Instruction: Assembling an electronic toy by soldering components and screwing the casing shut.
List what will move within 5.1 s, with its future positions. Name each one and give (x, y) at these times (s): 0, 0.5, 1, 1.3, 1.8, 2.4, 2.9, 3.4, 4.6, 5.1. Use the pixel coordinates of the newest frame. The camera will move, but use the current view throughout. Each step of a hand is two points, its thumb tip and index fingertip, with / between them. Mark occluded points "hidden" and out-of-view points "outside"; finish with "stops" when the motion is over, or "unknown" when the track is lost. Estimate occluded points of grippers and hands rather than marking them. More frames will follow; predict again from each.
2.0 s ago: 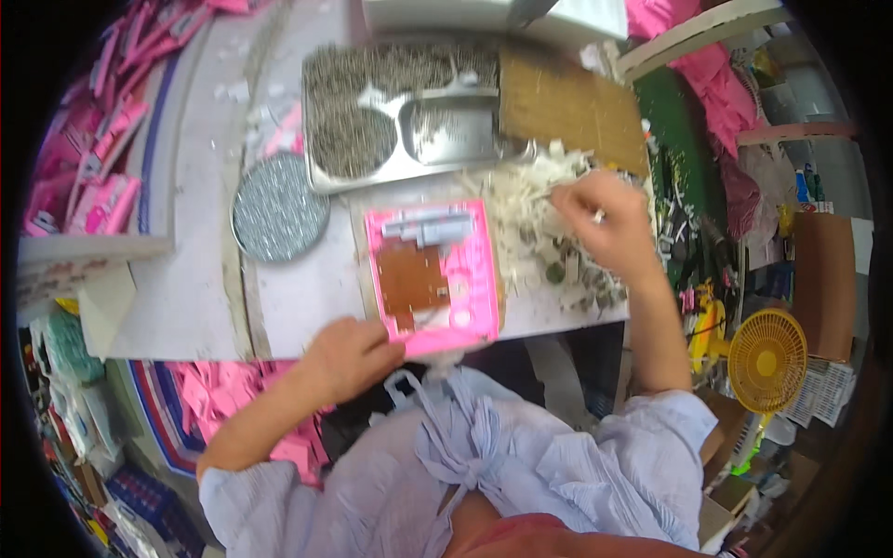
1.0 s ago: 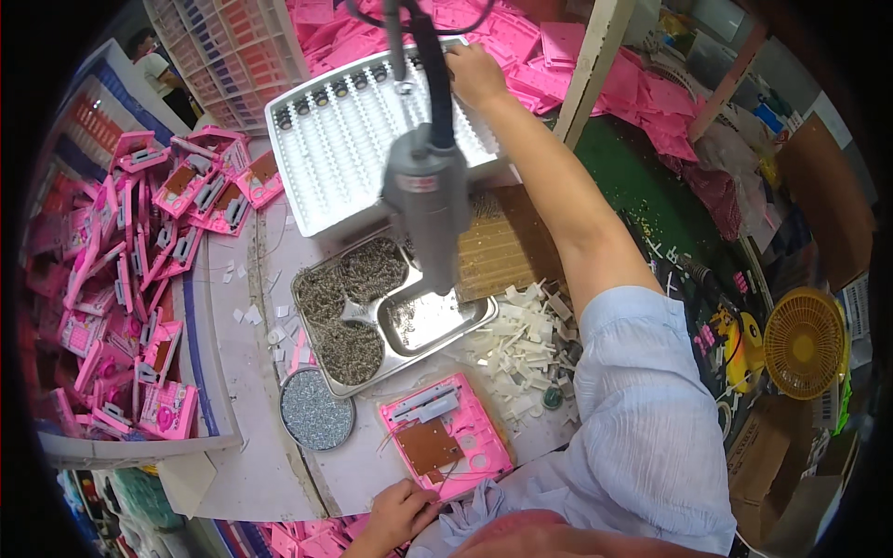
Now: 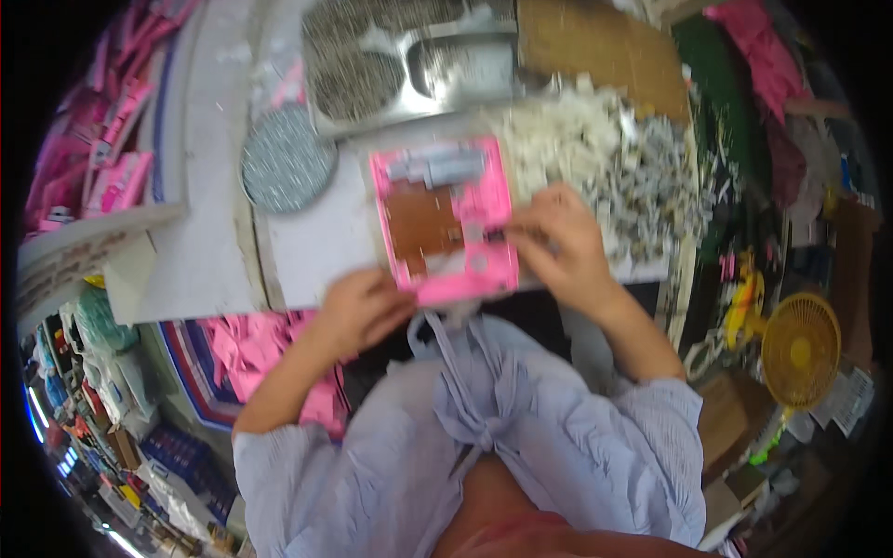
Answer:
small round black speaker: (494, 233) (477, 265) (471, 271) (467, 268) (473, 260) (474, 264) stops
white plastic latch piece: hidden hidden hidden hidden hidden hidden (573, 166) (593, 180) (589, 259) (572, 256)
left hand: (409, 311)/(410, 297) (408, 310)/(411, 294) (407, 310)/(409, 295) (407, 311)/(410, 296) (410, 309)/(411, 294) (407, 312)/(408, 296) (465, 70)/(458, 68) (500, 157)/(510, 145) (468, 205)/(463, 191) (460, 229)/(456, 222)
right hand: (515, 238)/(512, 224) (491, 266)/(485, 255) (485, 279)/(480, 260) (486, 277)/(478, 259) (491, 273)/(477, 256) (504, 260)/(491, 247) (585, 173)/(583, 155) (566, 192)/(572, 165) (586, 283)/(577, 244) (570, 280)/(568, 243)

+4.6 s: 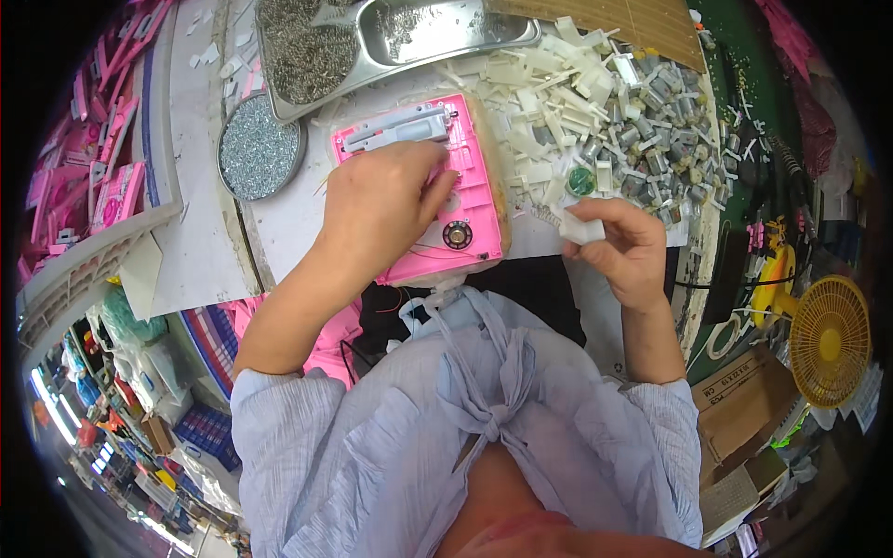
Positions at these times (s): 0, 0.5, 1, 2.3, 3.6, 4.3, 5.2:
white plastic latch piece: (582, 229) (562, 226) (569, 211) hidden (464, 201) stops
small silver motor: hidden hidden hidden hidden (649, 196) (645, 209) (600, 201)
left hand: (445, 174)/(438, 159) (442, 199)/(436, 192) (462, 198)/(463, 188) (435, 229)/(444, 212) outside outside outside
right hand: (580, 257)/(569, 211) (562, 254)/(558, 211) (568, 235)/(568, 193) (479, 213)/(468, 193) (676, 226)/(661, 188) (625, 234)/(648, 181) (603, 213)/(599, 182)

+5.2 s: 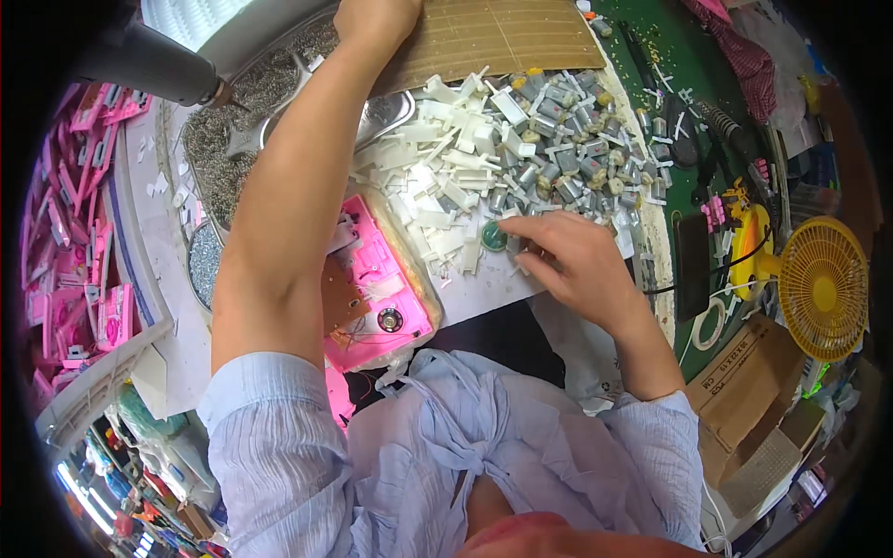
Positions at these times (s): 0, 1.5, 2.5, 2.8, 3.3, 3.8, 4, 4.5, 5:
small silver motor: (518, 247) (511, 244) (510, 247) (512, 244) (514, 244) (522, 237) (518, 240) (465, 257) (404, 277)
left hand: (410, 0)/outside outside (350, 4)/(338, 9) (347, 6)/(336, 10) (346, 9)/(337, 12) outside/(337, 5) (334, 11)/(334, 15) (390, 311)/(394, 298) (383, 318)/(377, 302)
right hand: (525, 258)/(511, 230) (522, 258)/(504, 230) (521, 259)/(500, 227) (523, 258)/(505, 228) (525, 257)/(507, 227) (534, 249)/(516, 216) (529, 252)/(511, 222) (523, 235)/(495, 214) (405, 314)/(393, 252)

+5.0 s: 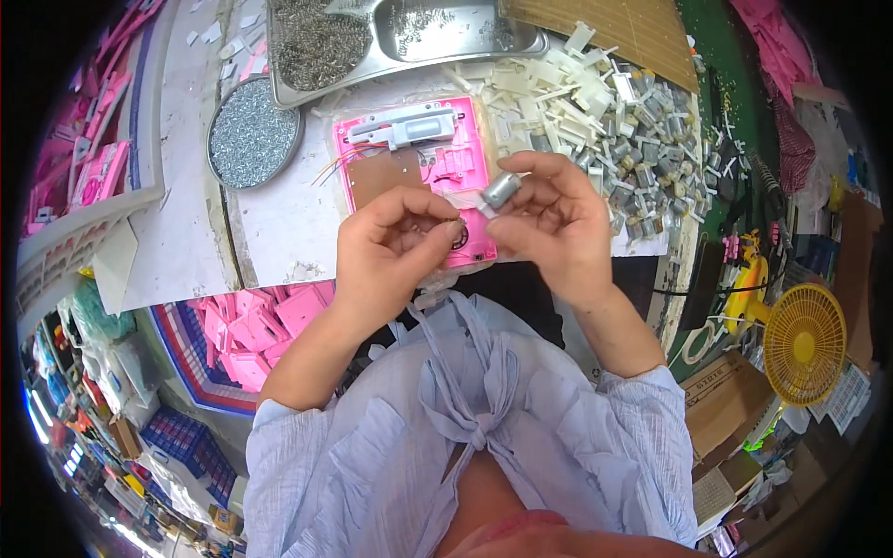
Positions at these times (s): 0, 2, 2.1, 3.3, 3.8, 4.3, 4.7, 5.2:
small silver motor: (501, 191) (502, 215) (501, 216) (469, 249) (471, 247) (480, 197) (463, 158) (467, 160)
bundle of colored wires: (339, 162) (339, 162) (339, 162) (339, 162) (339, 162) (351, 154) (390, 168) (380, 170)
left hand: (453, 229)/(452, 211) (463, 236)/(456, 207) (464, 238)/(456, 207) (448, 253)/(443, 237) (445, 253)/(438, 237) (372, 178)/(359, 165) (385, 203)/(379, 197) (368, 196)/(360, 192)
right hand: (488, 230)/(495, 163) (502, 244)/(494, 188) (501, 243)/(492, 188) (487, 260)/(474, 249) (489, 271)/(476, 252) (504, 213)/(492, 190) (477, 171)/(474, 144) (480, 174)/(474, 148)

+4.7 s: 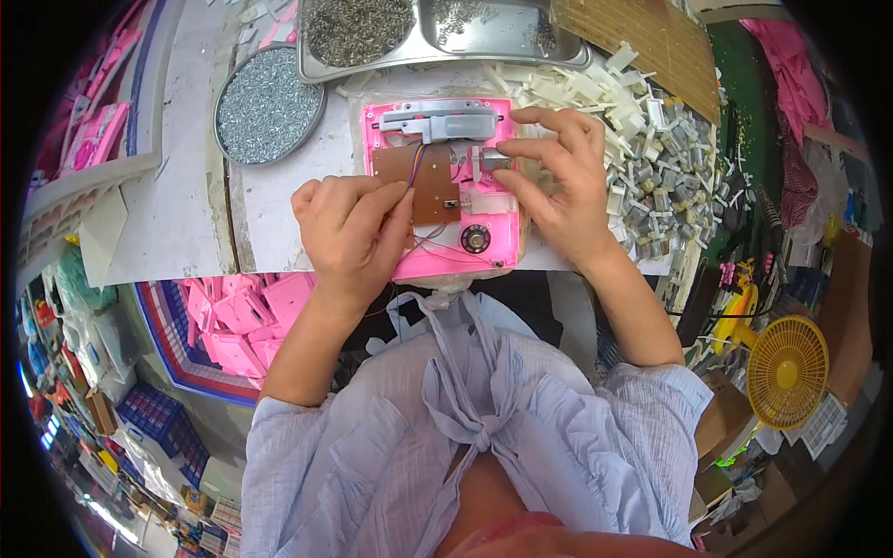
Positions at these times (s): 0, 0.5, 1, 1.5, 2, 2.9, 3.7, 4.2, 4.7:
bundle of colored wires: (417, 162) (404, 162) (389, 166) (380, 179) (402, 167) (475, 150) (482, 150) (483, 157) hidden
black soldering iron: hidden hidden hidden hidden hidden hidden (773, 292) (590, 253) (600, 245)
left hand: (406, 197)/(402, 191) (389, 188)/(383, 183) (383, 187)/(375, 182) (380, 191)/(374, 184) (339, 200)/(319, 180) (464, 161)/(471, 153) (468, 169)/(462, 159) (478, 184)/(476, 170) (478, 185)/(482, 174)
right hand: (504, 175)/(506, 148) (506, 179)/(505, 152) (453, 166)/(442, 149) (422, 162)/(406, 154) (446, 165)/(437, 156) (499, 172)/(508, 159) (773, 310)/(774, 291) (577, 259)/(596, 238) (591, 253)/(607, 233)

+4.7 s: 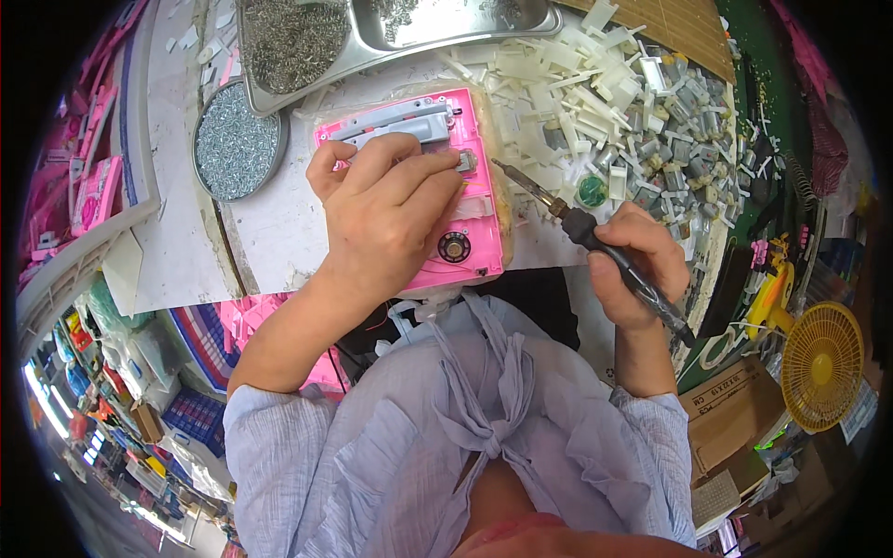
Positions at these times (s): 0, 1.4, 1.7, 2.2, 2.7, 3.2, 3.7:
black soldering iron: (594, 243) (575, 256) (596, 247) (594, 242) (576, 234) (562, 233) (559, 229)
left hand: (451, 187)/(450, 177) (452, 184)/(443, 176) (453, 181)/(442, 176) (446, 185)/(440, 172) (446, 172)/(448, 158) stops
right hand: (585, 253)/(601, 229) (565, 263)/(579, 254) (586, 260)/(603, 245) (583, 254)/(604, 242) (566, 241)/(579, 230) (554, 237)/(563, 225) (557, 234)/(559, 231)

